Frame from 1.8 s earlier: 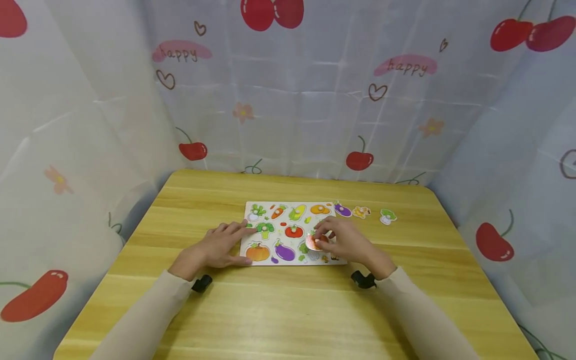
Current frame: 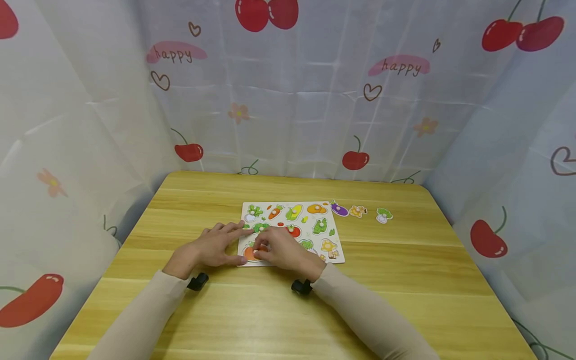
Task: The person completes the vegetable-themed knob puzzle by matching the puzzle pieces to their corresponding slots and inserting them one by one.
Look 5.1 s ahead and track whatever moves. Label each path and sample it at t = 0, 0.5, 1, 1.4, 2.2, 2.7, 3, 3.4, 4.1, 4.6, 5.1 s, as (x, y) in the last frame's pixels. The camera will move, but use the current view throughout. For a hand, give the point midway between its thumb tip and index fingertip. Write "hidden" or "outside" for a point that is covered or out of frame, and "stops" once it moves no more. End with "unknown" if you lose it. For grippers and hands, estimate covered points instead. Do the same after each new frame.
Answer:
right hand: (257, 253) (254, 253) (254, 253) (255, 254) (272, 243) (286, 234) (296, 228) (318, 213) (339, 206) stops

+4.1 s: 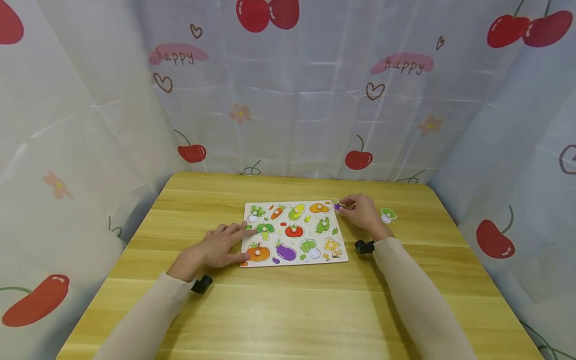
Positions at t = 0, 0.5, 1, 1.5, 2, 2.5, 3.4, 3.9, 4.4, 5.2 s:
purple eggplant puzzle piece: (341, 209) (341, 210) (343, 209) (341, 208) (329, 211) (317, 220) (292, 244) (285, 250) stops
right hand: (342, 206) (342, 209) (344, 209) (342, 207) (330, 212) (316, 222) (292, 245) (285, 251) stops

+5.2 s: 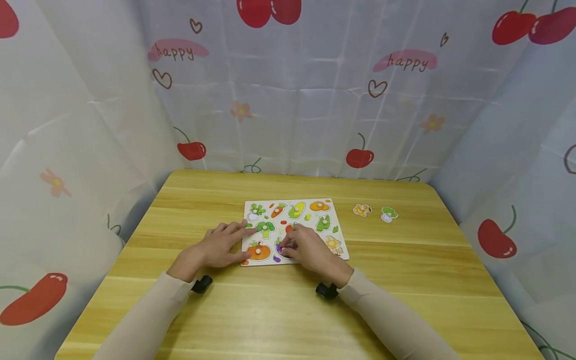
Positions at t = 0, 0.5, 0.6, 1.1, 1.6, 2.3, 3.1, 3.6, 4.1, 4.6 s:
green and white cabbage puzzle piece: (389, 214) (389, 214) (389, 214) (389, 214) (389, 214) (388, 214) (387, 215) (385, 219) (383, 220) (377, 219)
right hand: (283, 250) (285, 250) (287, 249) (299, 239) (327, 223) (364, 211) (386, 217) (389, 219) (388, 220) (381, 221)

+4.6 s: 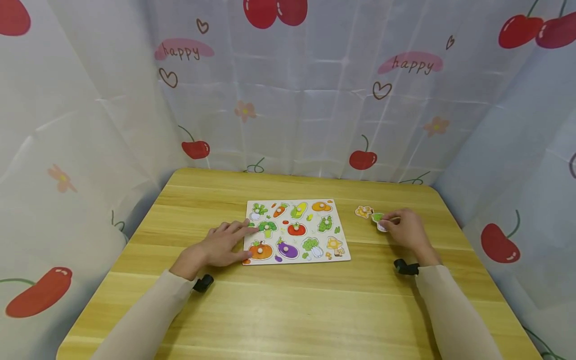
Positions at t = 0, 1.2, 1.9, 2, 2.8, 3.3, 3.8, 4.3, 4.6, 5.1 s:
green and white cabbage puzzle piece: (380, 221) (347, 226) (325, 239) (322, 240) (312, 247) stops
right hand: (383, 222) (350, 227) (327, 240) (326, 241) (315, 247) (314, 248) (314, 248) (315, 247) (322, 239) (348, 221)

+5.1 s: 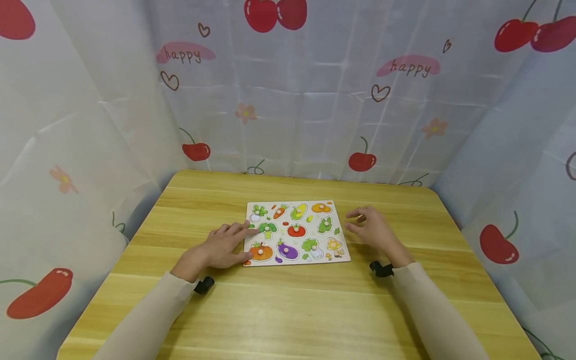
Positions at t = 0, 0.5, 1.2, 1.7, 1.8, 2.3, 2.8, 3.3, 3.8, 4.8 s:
yellow mushroom puzzle piece: (363, 213) (363, 213) (360, 216) (357, 220) (355, 221) (342, 231) (335, 243) (333, 246) (333, 246) hidden
right hand: (348, 222) (365, 211) (365, 215) (362, 220) (360, 223) (347, 233) (340, 244) (339, 248) (338, 248) unknown

